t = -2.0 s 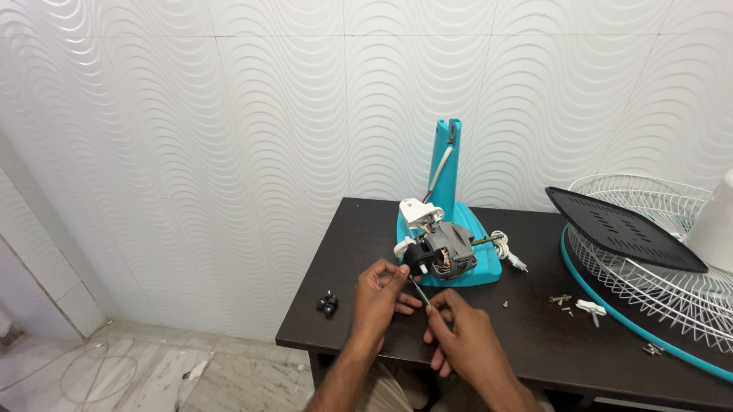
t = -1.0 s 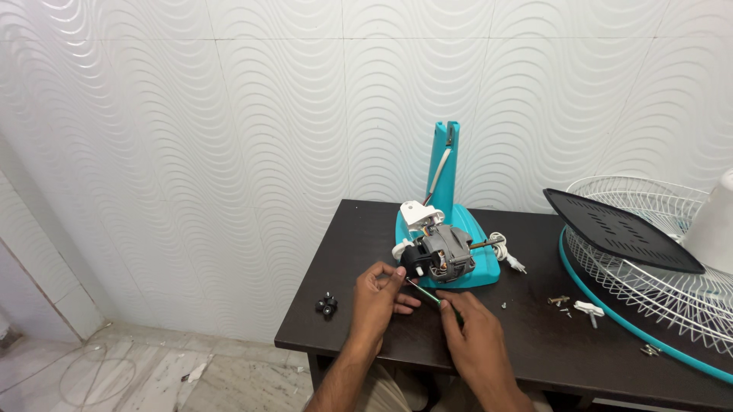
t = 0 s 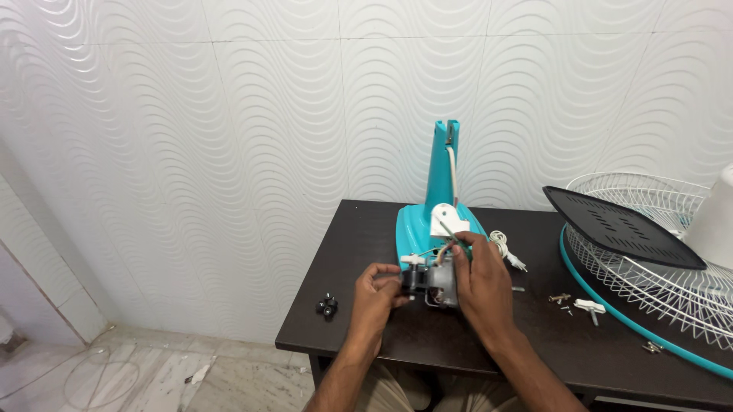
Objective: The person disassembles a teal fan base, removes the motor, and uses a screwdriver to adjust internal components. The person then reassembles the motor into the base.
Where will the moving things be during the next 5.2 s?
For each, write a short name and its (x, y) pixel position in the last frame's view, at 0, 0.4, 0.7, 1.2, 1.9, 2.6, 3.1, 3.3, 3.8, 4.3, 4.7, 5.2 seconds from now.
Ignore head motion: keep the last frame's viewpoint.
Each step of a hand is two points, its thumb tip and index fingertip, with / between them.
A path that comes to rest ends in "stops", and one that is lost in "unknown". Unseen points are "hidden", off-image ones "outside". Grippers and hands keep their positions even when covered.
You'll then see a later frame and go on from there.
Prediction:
green-handled screwdriver: (455, 237) (445, 227) (452, 226) (458, 215) (441, 176) (454, 275) (427, 281) stops
grey fan motor assembly: (442, 282) (435, 276) (441, 278) (447, 277) (439, 230) (448, 236) stops
black gearbox cover: (413, 287) (411, 287) (412, 287) (417, 288) (414, 238) stops
left hand: (398, 283)/(400, 271) (412, 271)/(390, 262) (428, 278)/(402, 258) (439, 299)/(422, 267) (435, 240)/(414, 236) (394, 229)/(398, 231) (400, 254)/(408, 263) stops
right hand: (458, 246)/(462, 236) (446, 234)/(448, 224) (453, 232)/(451, 224) (461, 223)/(457, 216) (442, 180)/(437, 179) (457, 277)/(451, 271) (435, 282)/(429, 283) (435, 281)/(430, 281) (432, 284)/(432, 277) (428, 287)/(422, 281) (432, 289)/(434, 272) (434, 286)/(432, 283)

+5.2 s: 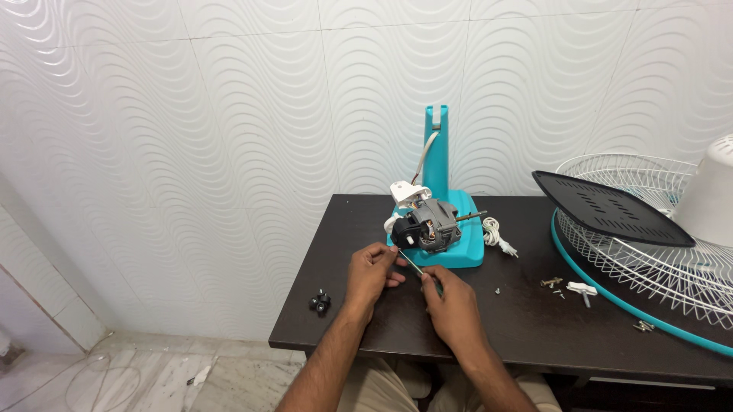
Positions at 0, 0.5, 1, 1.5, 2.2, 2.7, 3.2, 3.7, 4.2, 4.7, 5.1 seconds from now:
green-handled screwdriver: (421, 272) (423, 272) (423, 272) (422, 272) (423, 270) (424, 272) (426, 270) (428, 270) (441, 266) stops
left hand: (394, 246)/(400, 256) (393, 247)/(400, 255) (393, 246)/(400, 256) (393, 246)/(400, 256) (394, 246)/(400, 257) (392, 245)/(399, 253) (395, 247)/(401, 255) (397, 247)/(398, 251) (399, 243)/(388, 247) (397, 245)/(390, 252) (398, 242)/(393, 252)
right hand: (425, 276)/(423, 273) (423, 278)/(427, 269) (420, 274)/(419, 274) (420, 276)/(419, 271) (426, 271)/(425, 261) (431, 273)/(429, 267) (428, 270)/(424, 265) (430, 272)/(428, 266) (448, 268)/(441, 264) stops

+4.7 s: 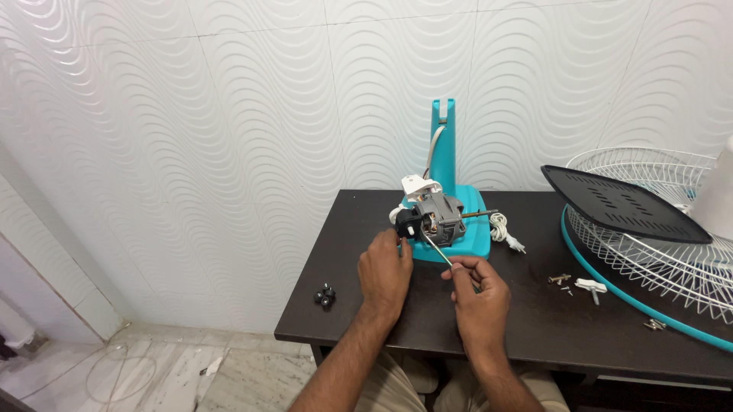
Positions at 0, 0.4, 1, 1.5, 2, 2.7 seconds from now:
black gearbox cover: (408, 224) (408, 224) (410, 225) (409, 224) (412, 236) (432, 276)
left hand: (404, 240)/(397, 247) (404, 237)/(400, 247) (405, 240)/(397, 244) (405, 237)/(400, 246) (408, 248)/(400, 256) (418, 256)/(410, 263)

